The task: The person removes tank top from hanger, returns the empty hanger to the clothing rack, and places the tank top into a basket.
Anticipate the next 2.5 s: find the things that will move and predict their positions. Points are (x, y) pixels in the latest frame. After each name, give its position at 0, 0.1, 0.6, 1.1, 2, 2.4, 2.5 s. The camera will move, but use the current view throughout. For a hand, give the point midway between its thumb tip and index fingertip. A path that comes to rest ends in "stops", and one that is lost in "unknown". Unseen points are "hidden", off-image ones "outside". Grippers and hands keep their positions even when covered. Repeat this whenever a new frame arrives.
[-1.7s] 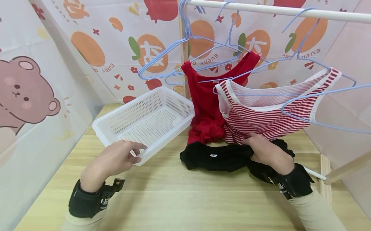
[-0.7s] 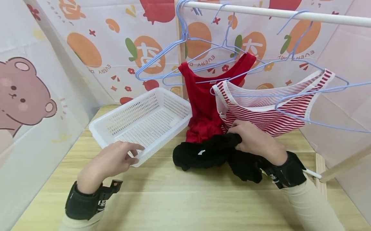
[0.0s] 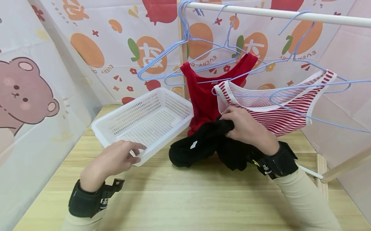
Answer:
black tank top: (213, 141) (213, 140) (209, 132) (200, 122) (180, 104) (167, 89) (163, 84)
white plastic basket: (144, 124) (144, 124) (144, 124) (143, 124) (135, 125) (134, 131) (136, 136)
right hand: (212, 129) (211, 127) (205, 117) (196, 105) (176, 79) (159, 59) (154, 53)

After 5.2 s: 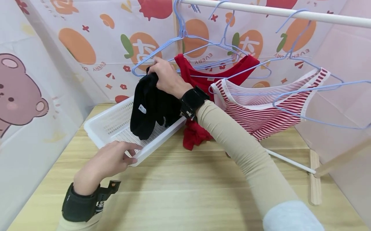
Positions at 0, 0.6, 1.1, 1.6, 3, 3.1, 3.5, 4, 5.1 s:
black tank top: (154, 103) (155, 110) (156, 111) (154, 110) (153, 113) stops
right hand: (140, 77) (141, 87) (153, 91) (154, 89) (150, 93) (151, 94) (147, 99) (145, 106) (184, 104)

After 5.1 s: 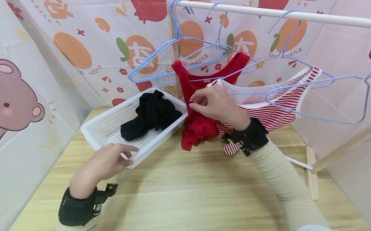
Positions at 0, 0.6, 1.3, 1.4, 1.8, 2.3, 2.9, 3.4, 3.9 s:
right hand: (180, 105) (209, 86) (252, 67) (258, 68) (283, 71) (311, 73) (291, 57) (269, 50) (266, 48)

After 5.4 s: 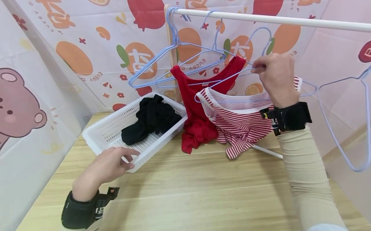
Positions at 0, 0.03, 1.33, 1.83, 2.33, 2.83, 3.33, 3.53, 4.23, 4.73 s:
red and white striped tank top: (244, 121) (244, 121) (218, 132) (218, 133) (215, 136) (214, 137) (212, 137) stops
light blue wire hanger: (255, 82) (255, 83) (229, 111) (228, 121) (229, 128) (228, 129) (227, 130) stops
right hand: (244, 65) (242, 66) (214, 96) (215, 110) (215, 118) (215, 119) (214, 120) stops

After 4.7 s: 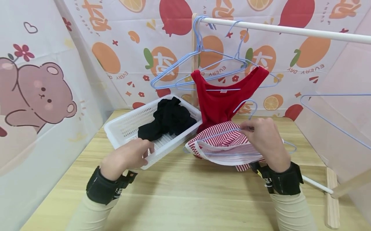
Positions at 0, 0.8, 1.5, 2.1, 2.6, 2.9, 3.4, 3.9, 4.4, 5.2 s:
red and white striped tank top: (226, 144) (228, 144) (229, 143) (230, 142) (230, 142) stops
light blue wire hanger: (243, 139) (245, 139) (245, 138) (246, 137) (246, 137) (251, 137) (255, 137) (260, 136) (259, 136) (253, 138)
left hand: (141, 161) (180, 146) (191, 146) (189, 145) (187, 145) (186, 144) (185, 144) (183, 144) (183, 142) (186, 146)
right hand: (230, 129) (234, 128) (233, 127) (235, 126) (236, 125) (240, 125) (244, 125) (250, 124) (248, 124) (242, 129)

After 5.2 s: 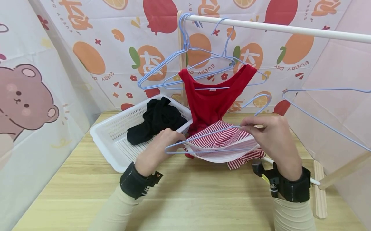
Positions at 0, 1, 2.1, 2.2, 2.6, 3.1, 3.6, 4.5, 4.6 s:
light blue wire hanger: (242, 136) (227, 141) (233, 136) (233, 136) (235, 135) (237, 135) (239, 134) stops
left hand: (176, 147) (178, 150) (179, 151) (179, 151) (179, 150) (175, 155) (159, 150) (153, 146) (153, 146)
right hand: (231, 128) (218, 132) (225, 126) (225, 126) (226, 125) (227, 125) (230, 123) stops

